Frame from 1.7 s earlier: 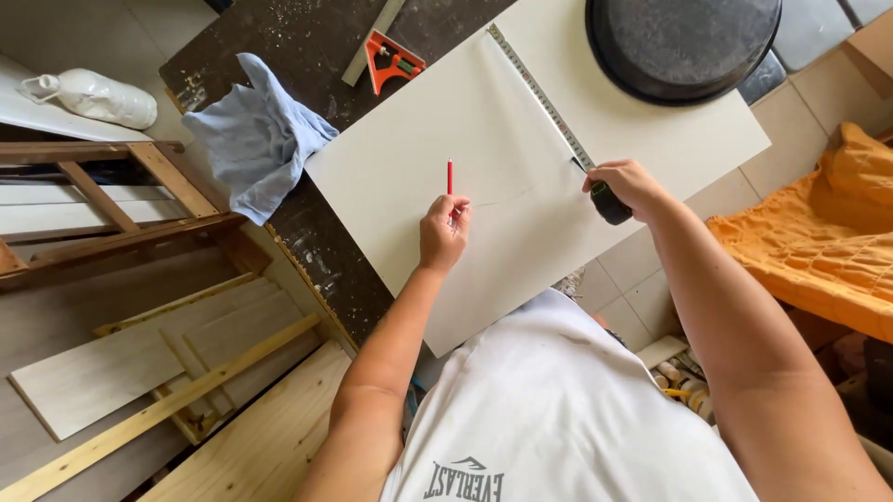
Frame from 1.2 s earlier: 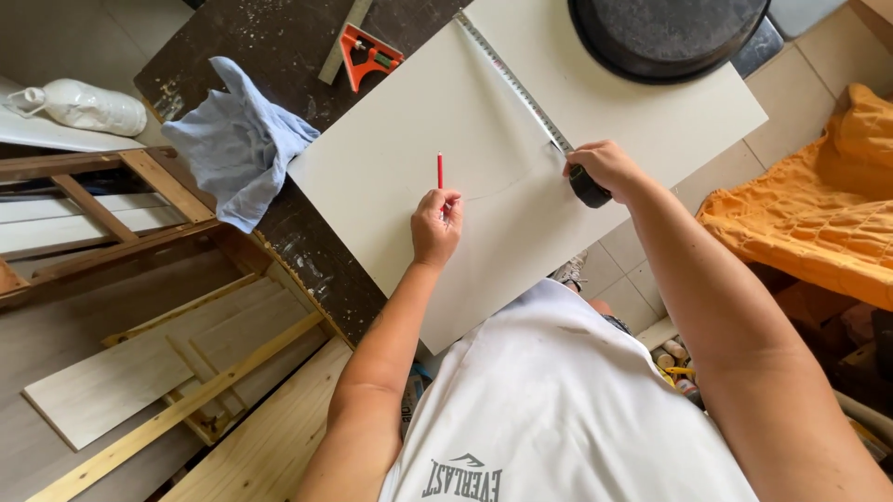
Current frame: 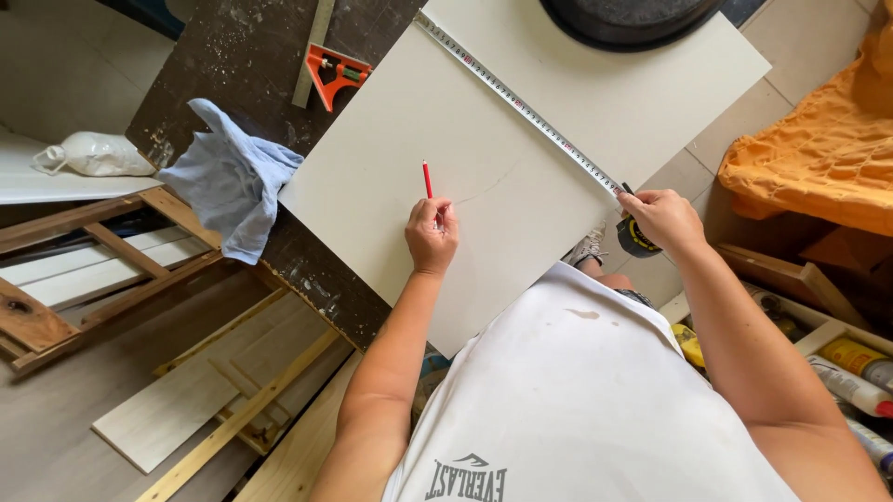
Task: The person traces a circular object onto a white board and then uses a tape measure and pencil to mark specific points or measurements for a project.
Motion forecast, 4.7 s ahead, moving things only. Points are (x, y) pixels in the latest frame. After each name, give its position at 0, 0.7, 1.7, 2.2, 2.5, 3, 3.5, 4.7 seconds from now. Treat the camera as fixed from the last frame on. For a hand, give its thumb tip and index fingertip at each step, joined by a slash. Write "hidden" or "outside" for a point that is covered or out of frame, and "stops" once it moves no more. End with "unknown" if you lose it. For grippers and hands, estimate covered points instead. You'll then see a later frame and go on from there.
red pencil: (428, 187) (428, 185) (385, 146) (340, 56) (357, 47) stops
black and yellow tape measure: (638, 237) (642, 239) (635, 248) (603, 277) (594, 281) (588, 284) (591, 284) (596, 282)
left hand: (447, 207)/(449, 206) (448, 207)/(450, 206) (412, 164)/(411, 160) (383, 69)/(363, 51) (387, 63)/(381, 48) (394, 67)/(385, 51) (391, 67)/(387, 57) (389, 71)/(384, 59)
right hand: (620, 197)/(621, 211) (617, 199)/(623, 205) (610, 215)/(608, 224) (584, 239)/(581, 255) (576, 246)/(573, 262) stops

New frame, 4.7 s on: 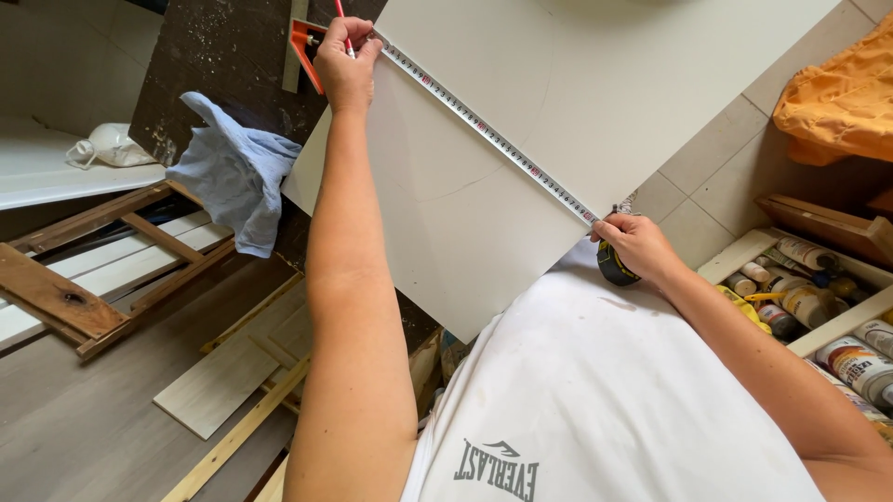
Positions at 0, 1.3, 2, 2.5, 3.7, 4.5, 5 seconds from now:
red pencil: (343, 22) (346, 207) (470, 177) (466, 140) (435, 136) (471, 111) (479, 107)
black and yellow tape measure: (617, 264) (601, 207) (665, 60) (642, 26) (631, 13) stops
left hand: (378, 39)/(370, 26) (372, 221)/(372, 219) (500, 176)/(498, 178) (509, 137)/(493, 135) (431, 135)/(432, 122) (483, 104)/(485, 104) (486, 104)/(494, 103)
right hand: (599, 226)/(594, 244) (574, 173)/(595, 182) (620, 44)/(643, 38) (595, 10)/(610, 13) (584, 1)/(602, 4) stops

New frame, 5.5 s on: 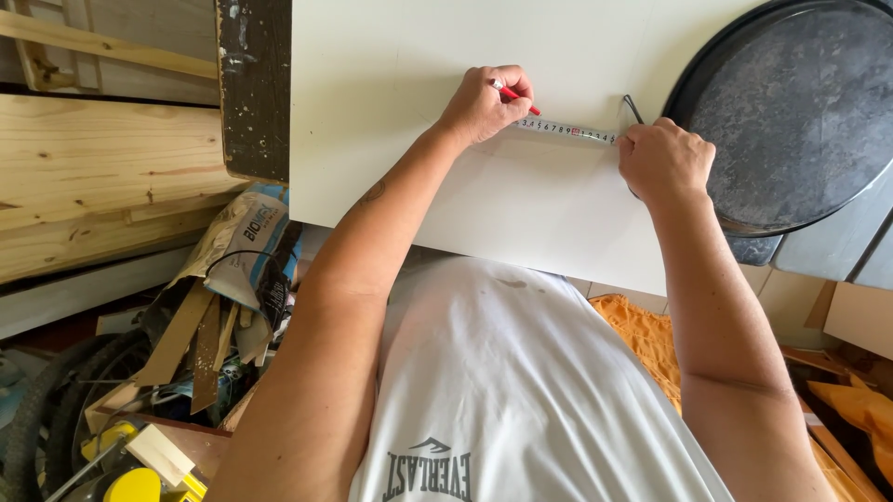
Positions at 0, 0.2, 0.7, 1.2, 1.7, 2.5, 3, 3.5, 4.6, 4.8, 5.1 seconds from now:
red pencil: (513, 98) (514, 98) (547, 98) (559, 104) (559, 104) (519, 70) (500, 73) outside outside stops
black and yellow tape measure: (632, 180) (633, 181) (632, 177) (630, 176) (631, 176) (630, 176) (595, 236) (470, 290) stops
left hand: (520, 102)/(523, 109) (520, 102)/(522, 110) (552, 104)/(555, 110) (563, 110)/(565, 116) (560, 108)/(564, 117) (549, 68)/(550, 78) (502, 101)/(510, 93) outside outside stops
right hand: (629, 136)/(631, 152) (631, 135)/(631, 154) (631, 135)/(631, 154) (631, 135)/(629, 153) (629, 136)/(629, 155) (630, 136)/(628, 151) (588, 186)/(588, 212) (493, 260)/(475, 272) (490, 255)/(467, 265) stops

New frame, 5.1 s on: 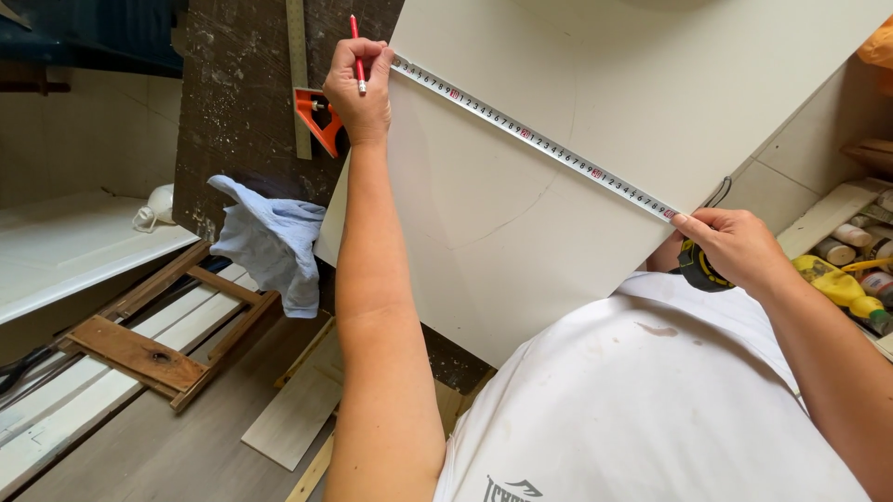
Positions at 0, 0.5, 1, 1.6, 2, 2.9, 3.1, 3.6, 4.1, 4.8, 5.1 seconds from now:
red pencil: (357, 56) (358, 53) (356, 51) (356, 50) (380, 158) (443, 306) (397, 301) (358, 275) (407, 190) (443, 180) (449, 179)
black and yellow tape measure: (703, 268) (701, 266) (702, 265) (700, 267) (645, 293) (465, 341) (429, 304) (415, 303) (411, 309) stops
left hand: (387, 46)/(381, 52) (387, 43)/(382, 50) (385, 43)/(380, 50) (382, 42)/(379, 44) (423, 162)/(402, 144) (464, 302)/(462, 299) (420, 296)/(416, 292) (374, 273)/(382, 264) (422, 193)/(428, 188) (459, 186)/(463, 188) (465, 184)/(468, 186)
right hand: (676, 217)/(676, 249) (675, 216)/(674, 247) (676, 216)/(677, 248) (678, 220)/(674, 248) (628, 247)/(623, 265) (463, 307)/(453, 313) (439, 273)/(429, 276) (428, 272)/(413, 276) (424, 280)/(409, 287) stops

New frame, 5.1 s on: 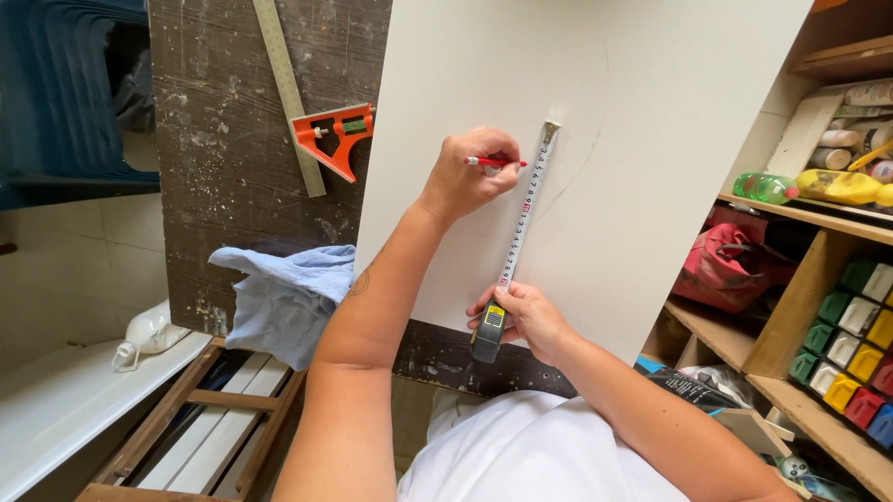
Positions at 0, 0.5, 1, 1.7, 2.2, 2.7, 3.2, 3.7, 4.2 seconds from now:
red pencil: (495, 163) (494, 161) (486, 189) (488, 195) (488, 195) (442, 199) (425, 266) (496, 210) (386, 75)
black and yellow tape measure: (488, 330) (488, 330) (488, 330) (488, 331) (487, 331) (505, 335) (634, 378) (749, 303) (702, 181)
left hand: (514, 163)/(519, 163) (513, 162)/(518, 162) (501, 199)/(506, 200) (503, 201)/(506, 202) (504, 200)/(506, 203) (468, 197)/(471, 195) (469, 263)/(442, 223) (536, 187)/(530, 179) (403, 62)/(406, 70)
right hand: (494, 286)/(479, 302) (494, 286)/(479, 301) (494, 285)/(478, 300) (493, 286)/(477, 301) (494, 286)/(478, 301) (514, 292)/(497, 305) (606, 335)/(610, 357) (706, 266)/(702, 285) (675, 122)/(679, 148)

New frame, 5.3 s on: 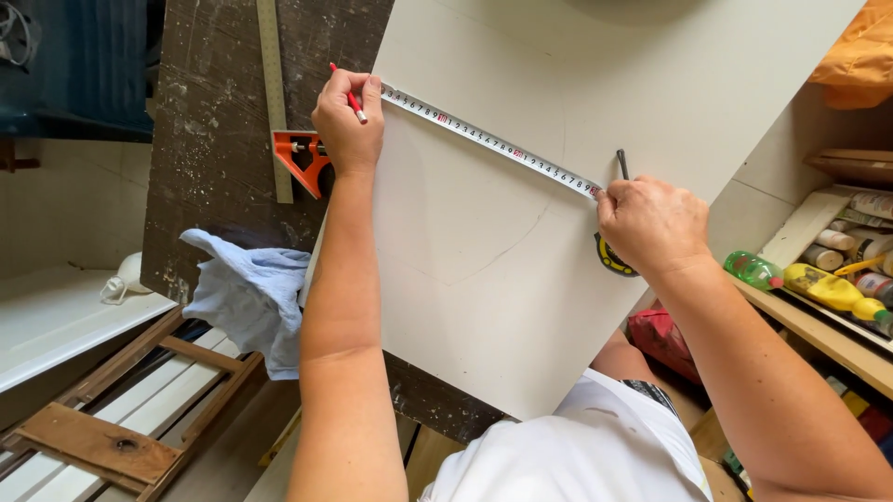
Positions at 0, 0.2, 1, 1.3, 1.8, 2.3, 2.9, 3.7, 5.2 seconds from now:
red pencil: (349, 95) (350, 96) (351, 96) (353, 94) (355, 93) (355, 93) (354, 99) (327, 165) (329, 168)
black and yellow tape measure: (614, 255) (615, 256) (618, 255) (617, 257) (616, 255) (616, 257) (617, 259) (566, 329) (569, 324)
left hand: (372, 77)/(372, 91) (371, 77)/(372, 91) (361, 81)/(371, 90) (365, 80)/(373, 92) (374, 76)/(377, 90) (374, 75)/(376, 92) (374, 81)/(375, 93) (345, 148)/(347, 161) (343, 152)/(345, 170)
right hand: (604, 191)/(617, 222) (607, 192)/(617, 224) (610, 192)/(616, 222) (607, 192)/(616, 224) (606, 190)/(617, 224) (604, 191)/(616, 224) (602, 195)/(614, 226) (553, 270)/(575, 295) (555, 263)/(575, 287)

